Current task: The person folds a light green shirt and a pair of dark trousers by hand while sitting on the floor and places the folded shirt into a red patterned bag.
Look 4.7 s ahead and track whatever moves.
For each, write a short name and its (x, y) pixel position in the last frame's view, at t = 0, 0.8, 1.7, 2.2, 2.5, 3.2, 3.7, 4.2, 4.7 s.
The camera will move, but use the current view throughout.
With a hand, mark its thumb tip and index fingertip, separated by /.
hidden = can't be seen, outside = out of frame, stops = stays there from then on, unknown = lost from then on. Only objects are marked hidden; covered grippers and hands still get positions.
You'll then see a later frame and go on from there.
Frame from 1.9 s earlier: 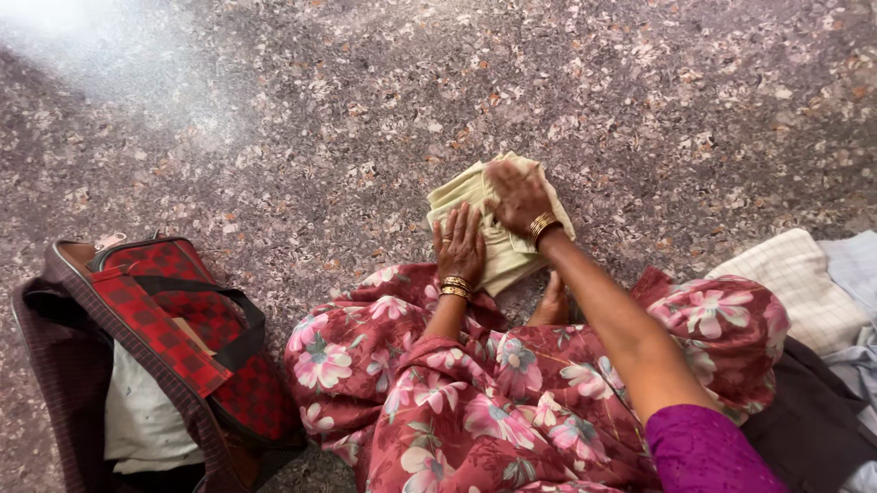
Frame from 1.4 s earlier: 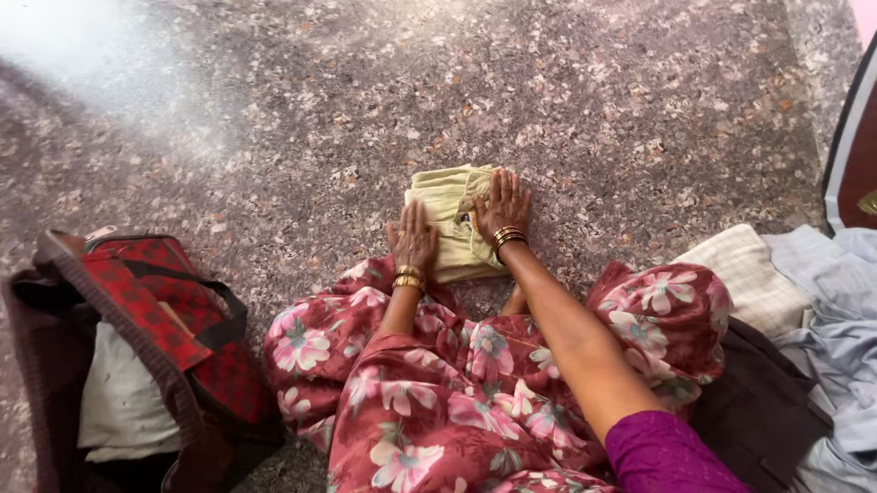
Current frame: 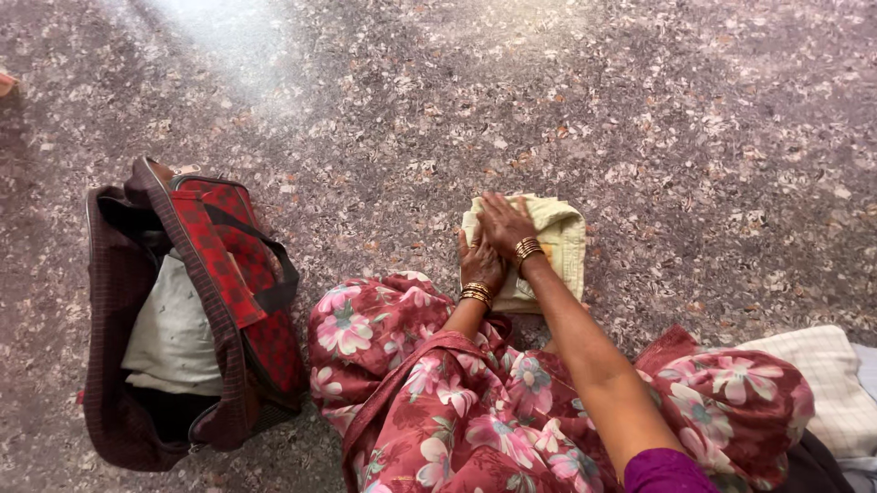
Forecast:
light green shirt: (528, 251) (514, 252) (520, 260) (548, 240) (506, 257) (499, 254) (499, 251) (494, 263) (496, 254)
left hand: (507, 247)/(498, 220) (495, 244)/(491, 220) (482, 269)/(472, 243) (458, 263)/(454, 245) (429, 256)/(427, 242) (438, 262)/(437, 252) (421, 260)/(443, 251) (441, 268)/(427, 261) (488, 245)/(483, 220)
right hand: (480, 213)/(483, 197) (514, 235)/(530, 210) (557, 263)/(583, 251) (543, 247)/(558, 231) (468, 296)/(468, 273) (465, 263)/(480, 232) (472, 272)/(475, 245) (463, 275)/(463, 254) (488, 247)/(492, 224)

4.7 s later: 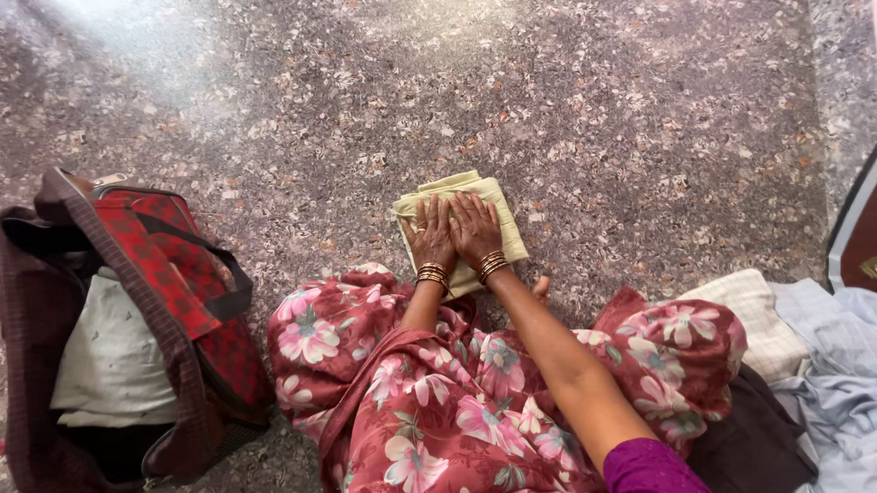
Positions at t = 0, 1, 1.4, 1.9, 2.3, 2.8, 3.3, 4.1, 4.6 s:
light green shirt: (460, 230) (456, 235) (461, 244) (461, 250) (458, 237) (456, 223) (456, 233) (345, 318) outside
left hand: (452, 221)/(445, 198) (420, 229)/(406, 207) (449, 259)/(435, 234) (451, 260)/(438, 232) (441, 237)/(427, 211) (447, 217)/(439, 193) (424, 224)/(403, 205) (324, 303)/(341, 274) outside
right hand: (452, 223)/(454, 201) (487, 209)/(500, 186) (455, 251)/(461, 223) (477, 248)/(490, 220) (467, 227)/(473, 201) (449, 216)/(451, 190) (495, 207)/(514, 186) (426, 232)/(433, 215) outside

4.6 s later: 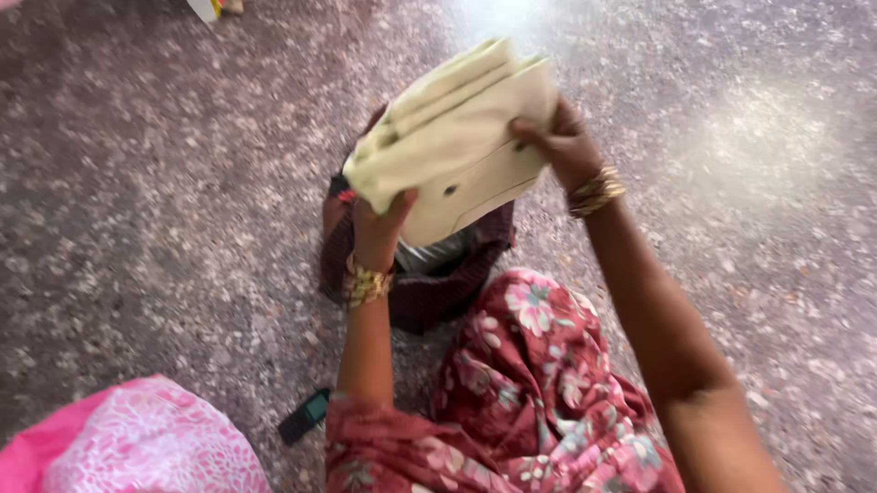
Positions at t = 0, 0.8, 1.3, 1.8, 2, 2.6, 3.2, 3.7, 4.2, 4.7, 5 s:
light green shirt: (455, 141) (411, 164) (444, 178) (533, 276) stops
left hand: (412, 190)/(402, 166) (411, 204)/(395, 193) (430, 207)/(416, 173) (481, 214)/(474, 191) (724, 335)/(737, 311) outside outside outside (650, 363)/(641, 359) (647, 382)/(648, 391) (669, 407)/(668, 387)
right hand: (517, 126)/(516, 106) (431, 171)/(435, 135) (436, 240)/(421, 169) (558, 317)/(565, 282) (775, 485)/(810, 476) outside outside outside outside outside outside

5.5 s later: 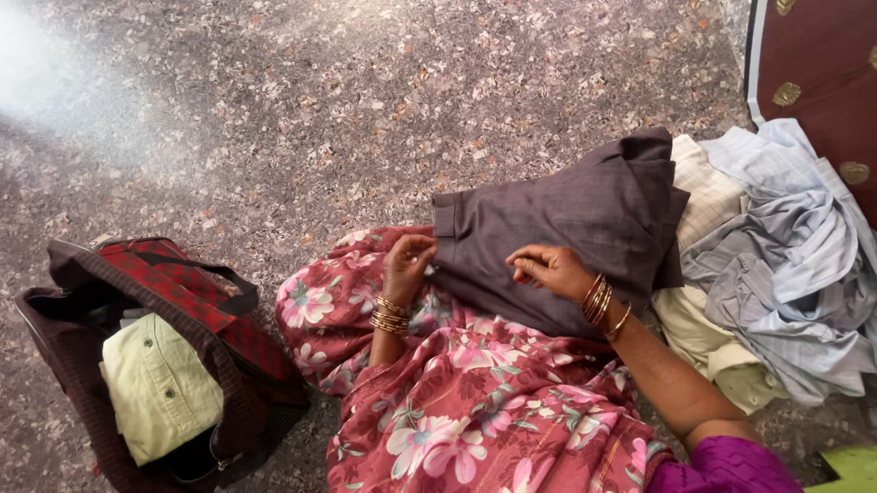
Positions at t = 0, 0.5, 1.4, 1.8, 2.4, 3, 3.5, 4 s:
dark trousers: (562, 233) (567, 221) (552, 228) (652, 171) (391, 131) (451, 196) (437, 143) outside
left hand: (436, 245)/(430, 237) (459, 290)/(444, 257) (483, 233)/(477, 215) (479, 255)/(458, 226) (229, 262)/(223, 261) (251, 269)/(248, 273) (222, 181)/(218, 180) outside
right hand: (515, 261)/(506, 259) (507, 265)/(507, 256) (578, 202)/(577, 194) outside outside (580, 263)/(579, 199) (589, 112)/(585, 104) outside

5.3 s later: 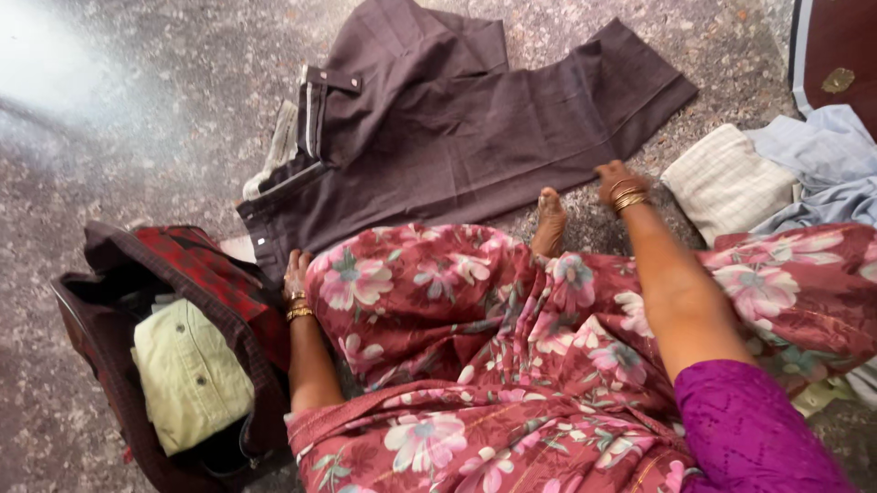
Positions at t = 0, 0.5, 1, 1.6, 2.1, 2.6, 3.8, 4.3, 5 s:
dark trousers: (445, 137) (445, 137) (445, 137) (454, 122) (444, 123) (435, 125) (452, 116) (454, 115) (459, 107)
left hand: (324, 267)/(313, 247) (328, 276)/(316, 258) (278, 224)/(269, 217) (329, 204)/(287, 198) (333, 223)/(298, 208) (326, 225)/(304, 201) (292, 203)/(265, 196) (294, 214)/(268, 204) (295, 214)/(270, 207)
right hand: (598, 189)/(592, 170) (568, 109)/(565, 98) (583, 42)/(569, 17) (635, 100)/(674, 93) (657, 89)/(693, 62) (453, 169)/(458, 133) (523, 150)/(534, 117) (482, 142)/(488, 107) (550, 108)/(563, 82)

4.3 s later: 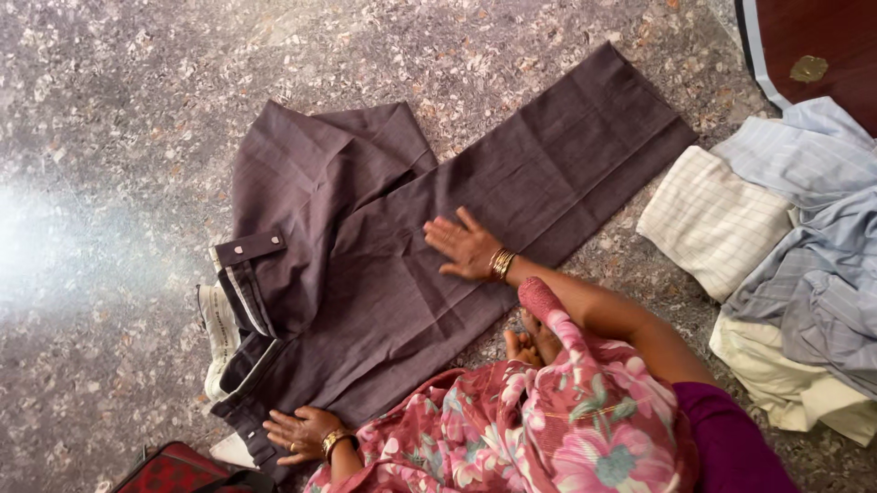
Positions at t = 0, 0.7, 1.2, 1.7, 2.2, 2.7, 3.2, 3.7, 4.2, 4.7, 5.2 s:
dark trousers: (404, 253) (405, 253) (409, 264) (376, 263) (400, 272) (422, 264) (407, 262) (402, 257) (412, 250) (415, 257) (363, 240)
left hand: (290, 408)/(262, 409) (290, 411)/(264, 414) (306, 392)/(276, 392) (310, 372)/(281, 368) (296, 292)/(250, 293) (343, 367)/(344, 361) (353, 360)/(341, 351) (300, 392)/(307, 387) (247, 356)/(213, 368) (294, 282)/(231, 280) (193, 331)/(139, 349)
right hand: (448, 253)/(440, 216) (505, 195)/(508, 163) (423, 329)/(405, 295) (436, 255)/(432, 221) (456, 263)/(448, 231) (450, 253)/(446, 225) (381, 153)/(392, 121) (464, 120)/(460, 112) (473, 113)/(472, 128) (425, 165)/(442, 130) (455, 112)/(465, 83)

